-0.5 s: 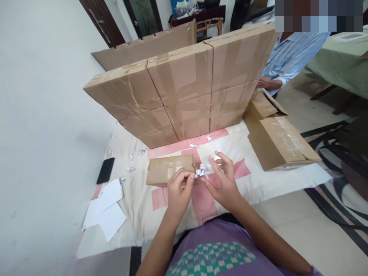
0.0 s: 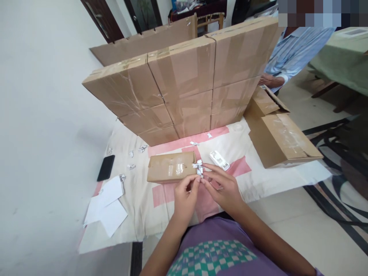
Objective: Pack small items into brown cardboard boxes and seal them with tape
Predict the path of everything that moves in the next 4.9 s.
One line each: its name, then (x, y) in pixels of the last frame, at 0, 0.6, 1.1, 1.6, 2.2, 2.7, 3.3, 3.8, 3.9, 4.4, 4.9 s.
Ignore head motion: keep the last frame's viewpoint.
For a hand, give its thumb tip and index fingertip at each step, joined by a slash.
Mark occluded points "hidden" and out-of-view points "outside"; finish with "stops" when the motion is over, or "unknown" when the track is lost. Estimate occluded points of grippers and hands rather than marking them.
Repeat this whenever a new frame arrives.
crumpled white label paper: (199, 167) (198, 169) (195, 170) (195, 171) (194, 176) (191, 153) (205, 136) stops
small white sticker piece: hidden hidden hidden hidden (199, 181) (219, 166) (233, 174) (227, 173) (226, 173) (203, 171) hidden
left hand: (198, 178)/(201, 179) (194, 176)/(198, 181) (194, 172)/(196, 179) (194, 172)/(194, 180) (191, 173)/(190, 182) (186, 152)/(185, 160) (205, 135)/(208, 131) (197, 126)/(200, 122) (197, 126)/(198, 121) (177, 152)/(177, 155) (180, 156)/(178, 157)
right hand: (204, 179)/(200, 175) (201, 178)/(203, 182) (200, 175)/(202, 179) (200, 176)/(203, 180) (201, 180)/(204, 185) (219, 167)/(220, 176) (232, 174)/(232, 176) (229, 173)/(228, 179) (229, 173)/(227, 175) (206, 170)/(201, 172) (199, 169)/(194, 158)

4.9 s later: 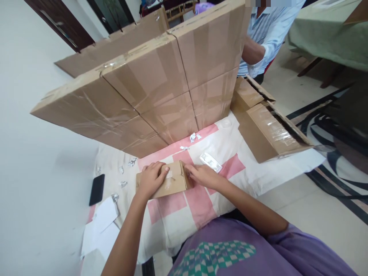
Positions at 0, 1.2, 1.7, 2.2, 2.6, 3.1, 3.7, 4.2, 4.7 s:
taped brown cardboard box: (165, 179) (167, 191) (272, 212) (281, 182) (288, 157) (278, 142) (271, 131) (271, 133) (274, 133)
left hand: (167, 167)/(167, 168) (161, 177)/(162, 175) (165, 167)/(167, 169) (168, 168)/(171, 169) (171, 168)/(174, 169) (174, 168)/(176, 170) (175, 168)/(177, 171) (176, 169)/(178, 171) (179, 168)/(180, 171)
right hand: (191, 176)/(184, 166) (183, 219)/(185, 178) (269, 259)/(294, 233) unknown

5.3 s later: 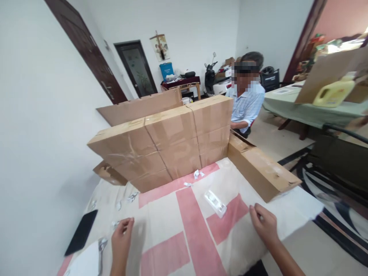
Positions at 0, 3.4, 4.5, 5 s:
brown cardboard box with notched flaps: (109, 173) (115, 167) (160, 241) (164, 249)
red snack packet: hidden (111, 178) (138, 223) (95, 251)
left hand: (135, 218)/(131, 222) (104, 172)/(105, 172) (131, 210)/(132, 226) unknown
right hand: (250, 208)/(257, 221) (116, 178)/(119, 168) outside (113, 259)/(101, 229)

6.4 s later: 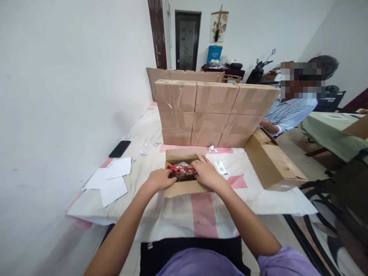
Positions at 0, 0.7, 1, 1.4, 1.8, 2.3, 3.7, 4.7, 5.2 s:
brown cardboard box with notched flaps: (185, 175) (184, 181) (186, 178) (187, 174) (190, 175) (190, 168) (185, 157) stops
red snack packet: (182, 171) (180, 181) (180, 181) (180, 181) (180, 181) hidden hidden hidden hidden
left hand: (176, 178)/(172, 178) (161, 173)/(166, 175) (167, 171)/(169, 164) (168, 167)/(162, 156) (168, 163)/(167, 163) (167, 165)/(170, 162) (230, 182)/(230, 166) (228, 175)/(224, 162) (228, 177)/(231, 179)
right hand: (200, 172)/(191, 167) (191, 170)/(187, 168) (202, 168)/(198, 174) (196, 170)/(200, 173) (214, 163)/(211, 158) (205, 163)/(204, 150) (227, 159)/(225, 163) (229, 178)/(232, 182) (230, 180)/(233, 179)

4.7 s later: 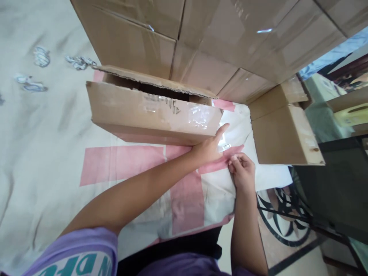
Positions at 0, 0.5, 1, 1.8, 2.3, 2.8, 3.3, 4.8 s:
brown cardboard box with notched flaps: (154, 110) (154, 110) (164, 119) (162, 109) (159, 107) (164, 104) (160, 104) (167, 122)
strip of clear tape: hidden (237, 152) (197, 102) (178, 96) (173, 101) (173, 96) (172, 98) (184, 127)
left hand: (230, 149)/(229, 126) (235, 155)/(235, 157) (195, 93)/(181, 114) (151, 22)/(162, 73) (149, 87)/(148, 86) (151, 90)/(146, 58) (151, 70)/(157, 69) (175, 94)/(173, 95)
right hand: (231, 154)/(232, 158) (233, 157)/(235, 155) (201, 115)/(193, 101) (207, 118)/(197, 99) (204, 119)/(195, 100) (202, 118)/(194, 100) (199, 120)/(191, 100) (225, 103)/(221, 100)

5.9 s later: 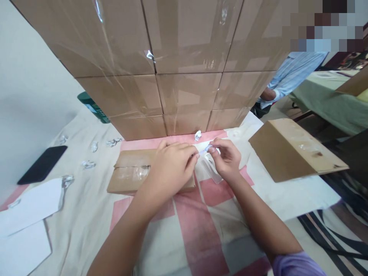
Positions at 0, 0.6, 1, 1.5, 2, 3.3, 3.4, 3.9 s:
small white paper scrap: (205, 150) (181, 142) (195, 148) (203, 156) (205, 155) (211, 139) (210, 138) (231, 134)
left hand: (195, 154)/(192, 165) (176, 143)/(174, 154) (188, 150)/(189, 160) (200, 156)/(199, 164) (202, 156)/(199, 164) (212, 137)/(211, 136) (212, 137)/(209, 137) (232, 143)/(228, 137)
right hand: (211, 148)/(212, 145) (214, 140)/(212, 140) (201, 154)/(200, 146) (206, 157)/(206, 160) (207, 152)/(209, 161) (239, 132)/(235, 136) (240, 132)/(235, 137) (235, 133)/(229, 136)

